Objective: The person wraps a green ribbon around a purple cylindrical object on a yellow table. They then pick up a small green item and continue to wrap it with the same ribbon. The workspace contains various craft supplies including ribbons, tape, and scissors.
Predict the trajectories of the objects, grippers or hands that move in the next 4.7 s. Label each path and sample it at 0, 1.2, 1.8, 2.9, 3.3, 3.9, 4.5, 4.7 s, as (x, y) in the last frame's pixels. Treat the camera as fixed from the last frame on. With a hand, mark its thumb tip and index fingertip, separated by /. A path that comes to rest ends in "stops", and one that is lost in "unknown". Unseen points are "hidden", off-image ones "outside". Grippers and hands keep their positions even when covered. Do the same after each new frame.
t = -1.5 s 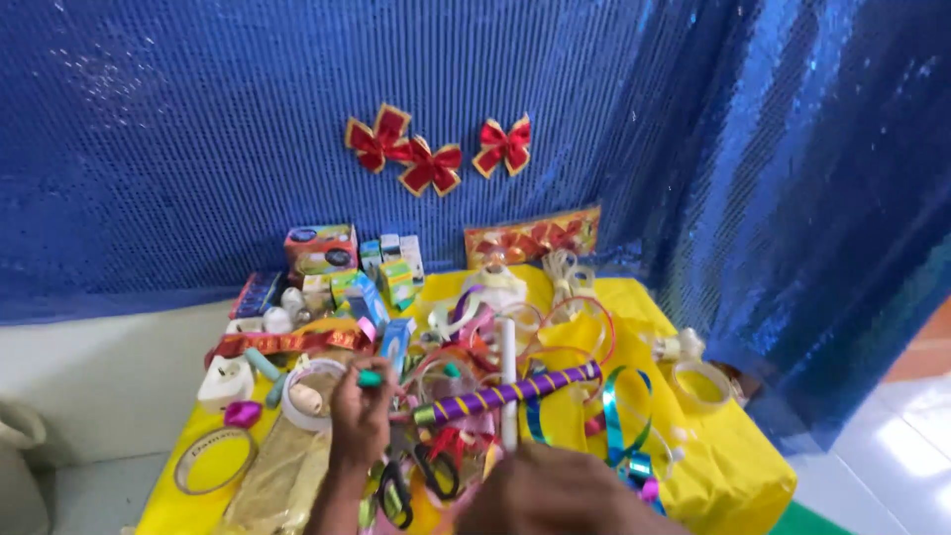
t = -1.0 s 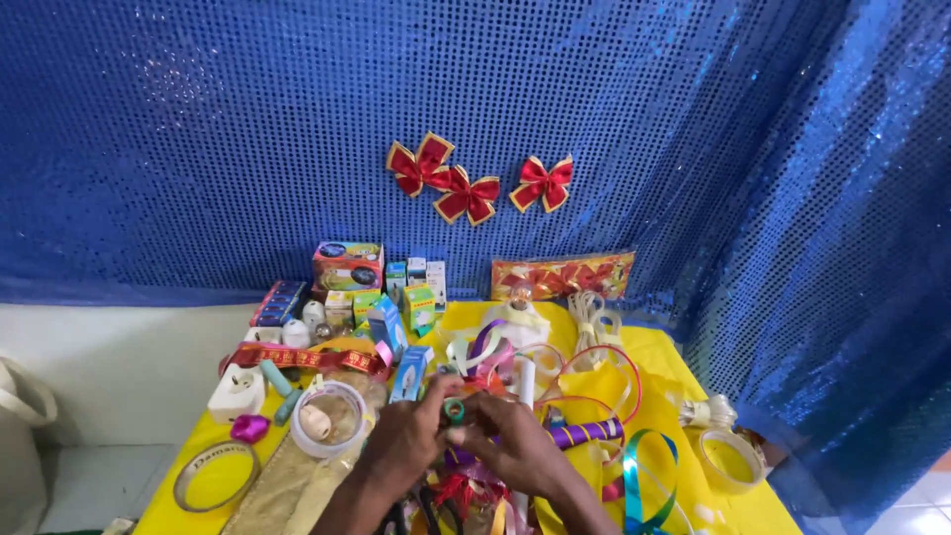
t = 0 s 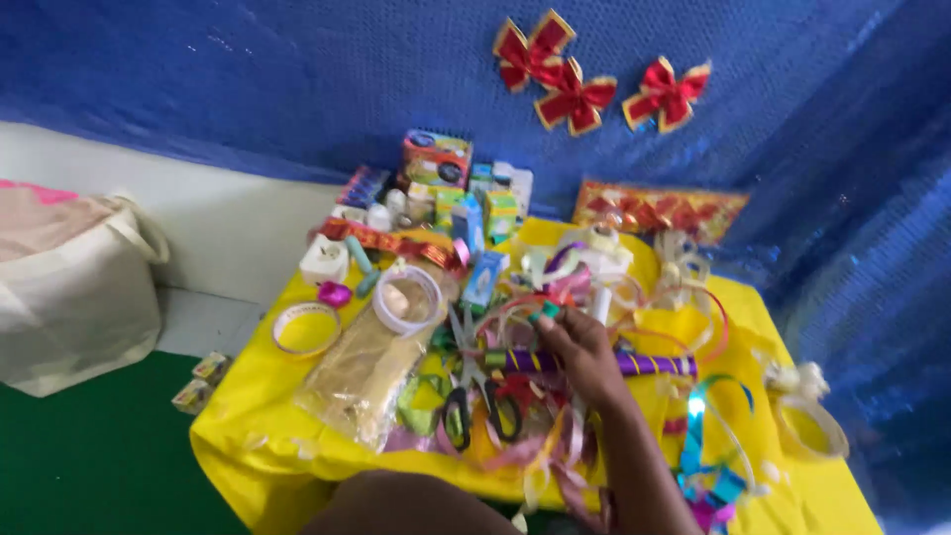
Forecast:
small green spool: (547, 312) (525, 357) (413, 304) (418, 313) (424, 318) (423, 318) (434, 324) (431, 322)
left hand: outside/(906, 445) (530, 368)/(532, 327) (424, 311)/(426, 304) (439, 325)/(428, 297) (444, 325)/(437, 306) (441, 324)/(436, 307) (449, 337)/(442, 305) (448, 335)/(440, 307)
right hand: (540, 318)/(539, 332) (514, 375)/(509, 369) (488, 385)/(492, 373) (466, 383)/(470, 381) (482, 371)/(481, 376) (452, 378)/(454, 376) (458, 381)/(453, 366) (475, 368)/(465, 355)

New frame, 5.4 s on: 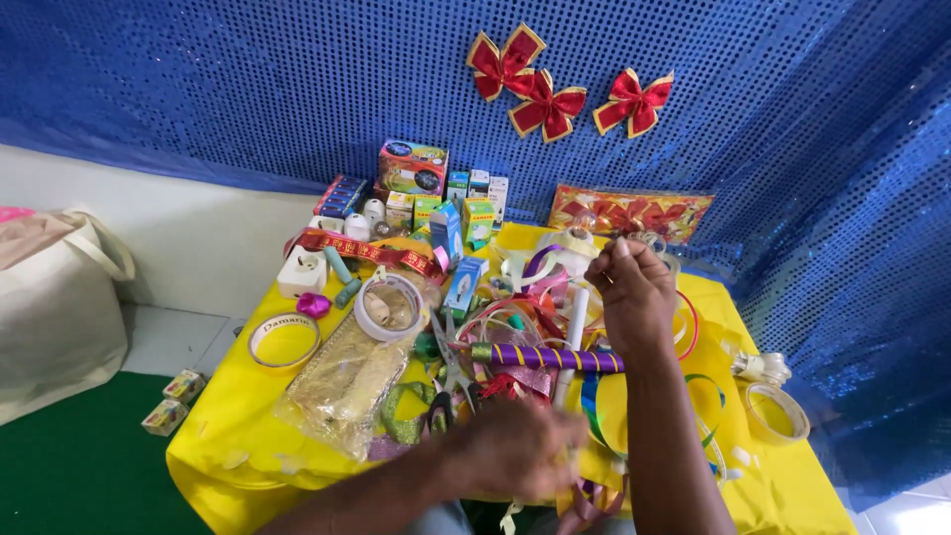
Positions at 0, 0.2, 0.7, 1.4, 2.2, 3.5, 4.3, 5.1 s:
small green spool: (419, 294) (417, 294) (410, 294) (415, 314) (411, 313) (426, 333) (430, 337) (434, 337)
left hand: (576, 472)/(572, 448) (567, 488)/(560, 468) (432, 300)/(427, 283) (445, 315)/(436, 308) (437, 313)/(430, 306) (450, 336)/(451, 322) (452, 343)/(455, 332) (459, 342)/(461, 333)
right hand: (619, 247)/(610, 254) (610, 277)/(600, 289) (494, 336)/(486, 331) (449, 342)/(443, 340) (456, 339)/(450, 317) (462, 336)/(455, 326) (463, 332)/(458, 326) (464, 326)/(463, 336)

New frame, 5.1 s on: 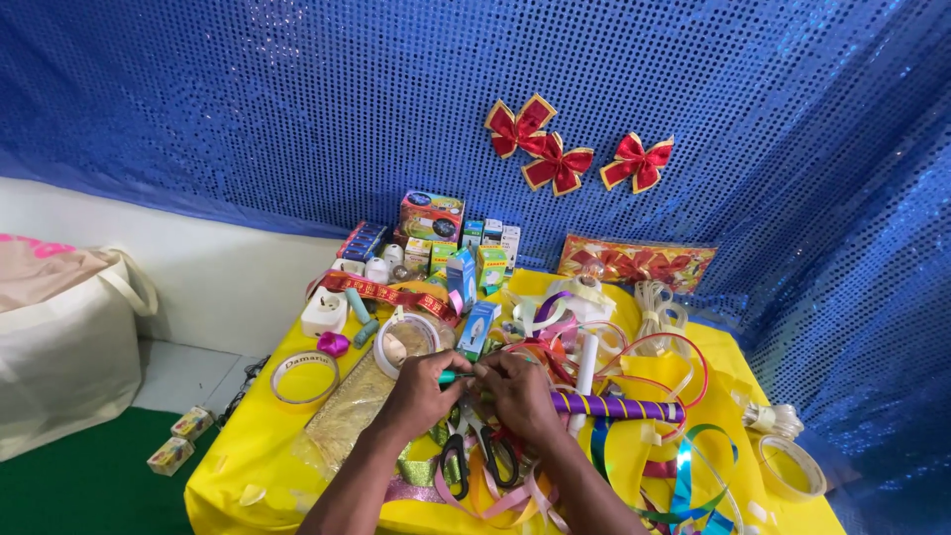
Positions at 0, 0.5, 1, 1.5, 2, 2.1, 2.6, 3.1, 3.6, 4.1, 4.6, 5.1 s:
left hand: (471, 383)/(474, 374) (473, 382)/(478, 373) (474, 381)/(473, 380) (472, 378)/(470, 379) (471, 385)/(478, 372) (468, 387)/(475, 375) (477, 386)/(479, 374) (471, 384)/(469, 355) (469, 384)/(465, 352) (470, 384)/(465, 353) (471, 381)/(465, 352) (474, 379)/(470, 367)

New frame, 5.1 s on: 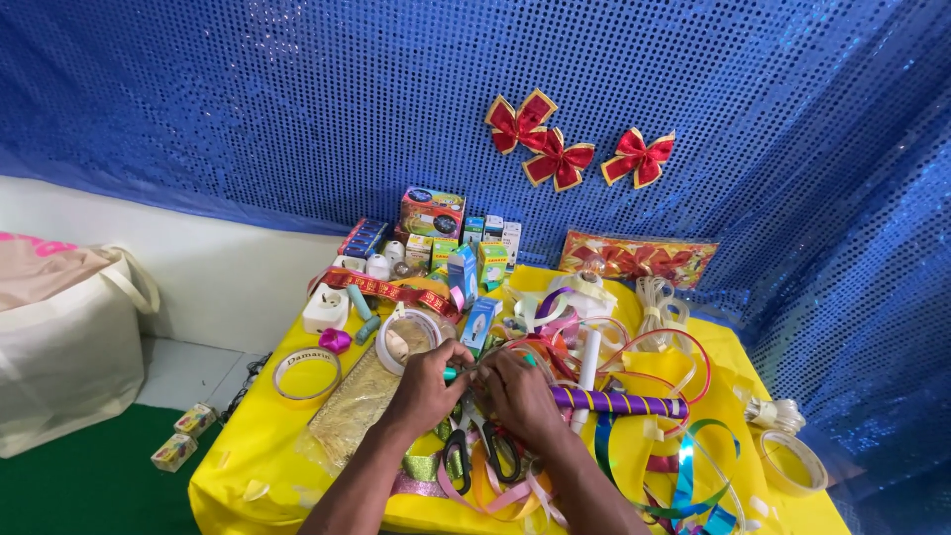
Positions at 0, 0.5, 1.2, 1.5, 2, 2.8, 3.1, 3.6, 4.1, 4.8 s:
right hand: (483, 368)/(483, 379) (483, 371)/(482, 378) (480, 373)/(480, 371) (480, 375)/(483, 375) (478, 374)/(476, 367) (488, 360)/(496, 380) (479, 370)/(479, 361) (489, 363)/(487, 380) (479, 372)/(482, 367) (496, 361)/(490, 360)

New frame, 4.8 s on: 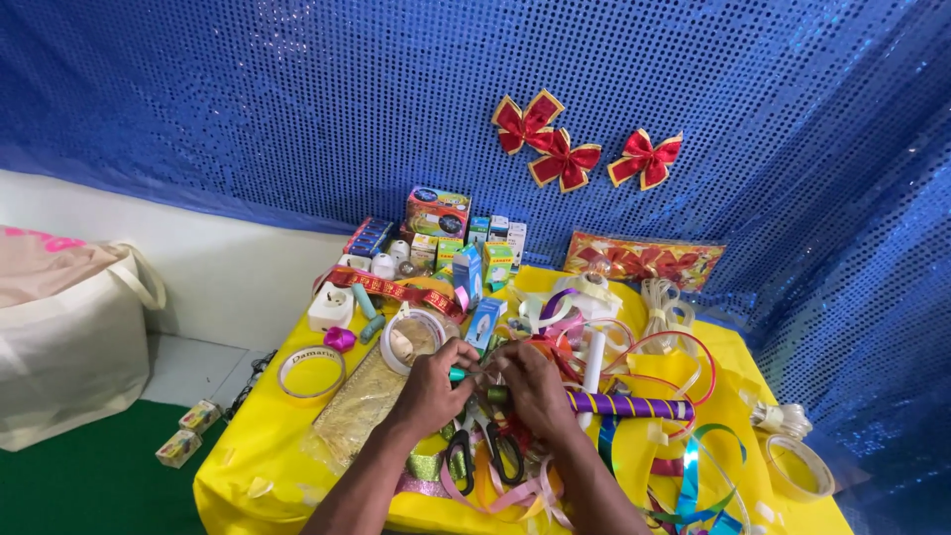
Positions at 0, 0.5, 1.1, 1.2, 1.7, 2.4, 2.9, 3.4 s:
small green spool: (458, 373) (457, 375) (460, 372) (459, 371) (465, 366) (470, 352) (473, 353) (459, 350)
left hand: (479, 381)/(478, 363) (474, 383)/(478, 362) (484, 379)/(481, 364) (485, 377)/(479, 363) (481, 373)/(475, 353) (472, 373)/(478, 332) (471, 368)/(473, 328) (464, 363)/(467, 328)
right hand: (501, 362)/(494, 361) (487, 373)/(484, 371) (491, 368)/(489, 381) (489, 367)/(490, 379) (491, 363)/(497, 379) (487, 365)/(490, 381) (486, 361)/(502, 383) (467, 395)/(479, 398)

